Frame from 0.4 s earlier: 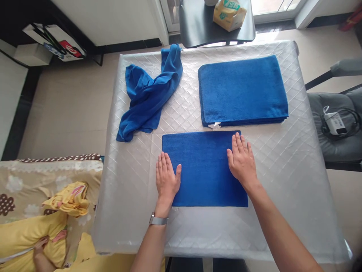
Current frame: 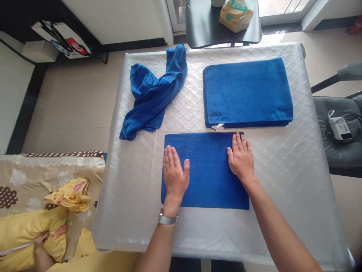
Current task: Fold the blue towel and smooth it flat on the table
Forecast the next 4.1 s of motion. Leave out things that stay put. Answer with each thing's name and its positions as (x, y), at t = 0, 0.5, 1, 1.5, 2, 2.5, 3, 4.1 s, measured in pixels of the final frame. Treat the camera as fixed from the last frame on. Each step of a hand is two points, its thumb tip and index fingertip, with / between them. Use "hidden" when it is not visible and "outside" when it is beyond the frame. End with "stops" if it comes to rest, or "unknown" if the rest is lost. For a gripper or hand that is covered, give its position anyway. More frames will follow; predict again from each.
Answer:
left hand: (190, 161)/(176, 146) (238, 154)/(231, 137) (194, 148)/(185, 134) (180, 148)/(170, 134) (180, 148)/(169, 134) (238, 156)/(232, 139) (209, 150)/(200, 135) (180, 148)/(169, 135)
right hand: (229, 149)/(234, 134) (229, 151)/(233, 135) (229, 149)/(233, 134) (229, 149)/(234, 134) (229, 149)/(234, 134) (230, 150)/(234, 134) (230, 149)/(235, 134) (229, 161)/(235, 145)

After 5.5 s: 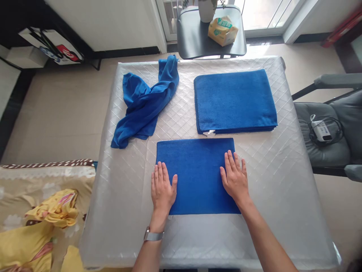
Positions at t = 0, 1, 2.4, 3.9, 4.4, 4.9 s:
left hand: (176, 175)/(163, 163) (208, 187)/(203, 171) (213, 217)/(209, 198) (169, 217)/(162, 204) stops
right hand: (223, 169)/(227, 154) (223, 183)/(229, 168) (223, 206)/(227, 191) stops

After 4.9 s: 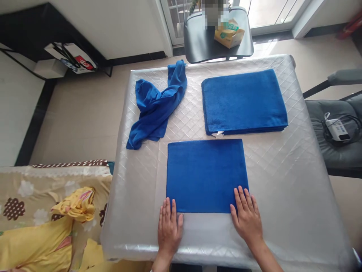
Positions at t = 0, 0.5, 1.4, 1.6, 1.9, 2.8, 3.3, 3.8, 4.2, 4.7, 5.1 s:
left hand: (180, 214)/(174, 201) (181, 215)/(174, 201) (241, 200)/(233, 180) (211, 197)/(204, 181) (183, 197)/(173, 183) (217, 192)/(207, 175) (227, 186)/(218, 169) (181, 187)/(171, 172) (182, 186)/(172, 172) (228, 183)/(218, 165) (216, 177)/(208, 161)
right hand: (233, 204)/(236, 190) (234, 206)/(236, 191) (235, 195)/(238, 180) (234, 193)/(238, 179) (234, 193)/(238, 179) (233, 177)/(240, 163) (234, 177)/(240, 162) (233, 176)/(238, 162) (232, 174)/(236, 159) stops

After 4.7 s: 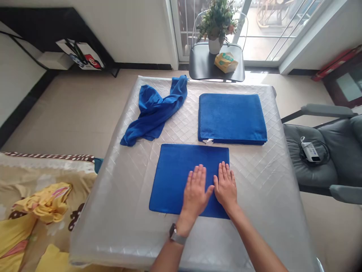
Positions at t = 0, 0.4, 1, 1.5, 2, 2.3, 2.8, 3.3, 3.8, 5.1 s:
left hand: (212, 186)/(205, 168) (203, 181)/(196, 165) (168, 173)/(160, 159) (210, 182)/(207, 165) (186, 172)/(180, 158) (172, 172)/(165, 158) (177, 168)/(168, 154) (224, 166)/(221, 152) (176, 156)/(171, 143) (182, 160)/(177, 147)
right hand: (216, 178)/(221, 165) (217, 177)/(221, 164) (216, 175)/(220, 161) (217, 172)/(221, 158) (217, 171)/(221, 158) (217, 171)/(221, 158) (217, 160)/(221, 148) stops

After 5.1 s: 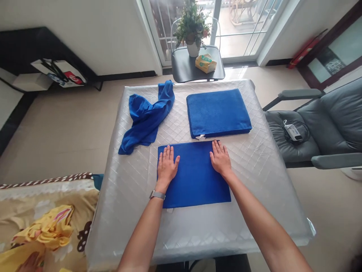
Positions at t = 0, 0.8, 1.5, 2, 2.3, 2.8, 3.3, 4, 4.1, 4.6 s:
left hand: (180, 158)/(173, 147) (221, 164)/(217, 150) (180, 167)/(171, 155) (171, 172)/(162, 160) (196, 171)/(188, 157) (200, 176)/(192, 163) (176, 189)/(167, 176) (220, 203)/(217, 185) (222, 202)/(219, 185) (173, 208)/(165, 196)
right hand: (212, 153)/(213, 142) (214, 163)/(214, 150) (213, 161)/(215, 148) (215, 162)/(217, 150) (215, 173)/(217, 160) (215, 173)/(218, 160) (215, 172)/(217, 160) (219, 198)/(218, 185) stops

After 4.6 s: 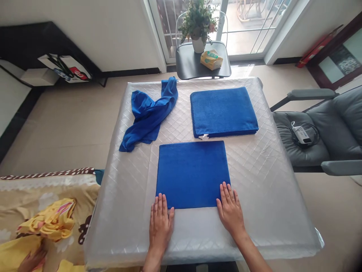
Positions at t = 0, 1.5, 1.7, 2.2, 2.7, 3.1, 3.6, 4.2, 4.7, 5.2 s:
left hand: (172, 208)/(165, 196) (235, 188)/(230, 169) (228, 183)/(221, 166) (216, 184)/(207, 167) (174, 186)/(161, 174) (172, 187)/(158, 175) (225, 176)/(220, 160) (223, 174)/(220, 159) (204, 180)/(200, 164) (171, 183)/(159, 170)

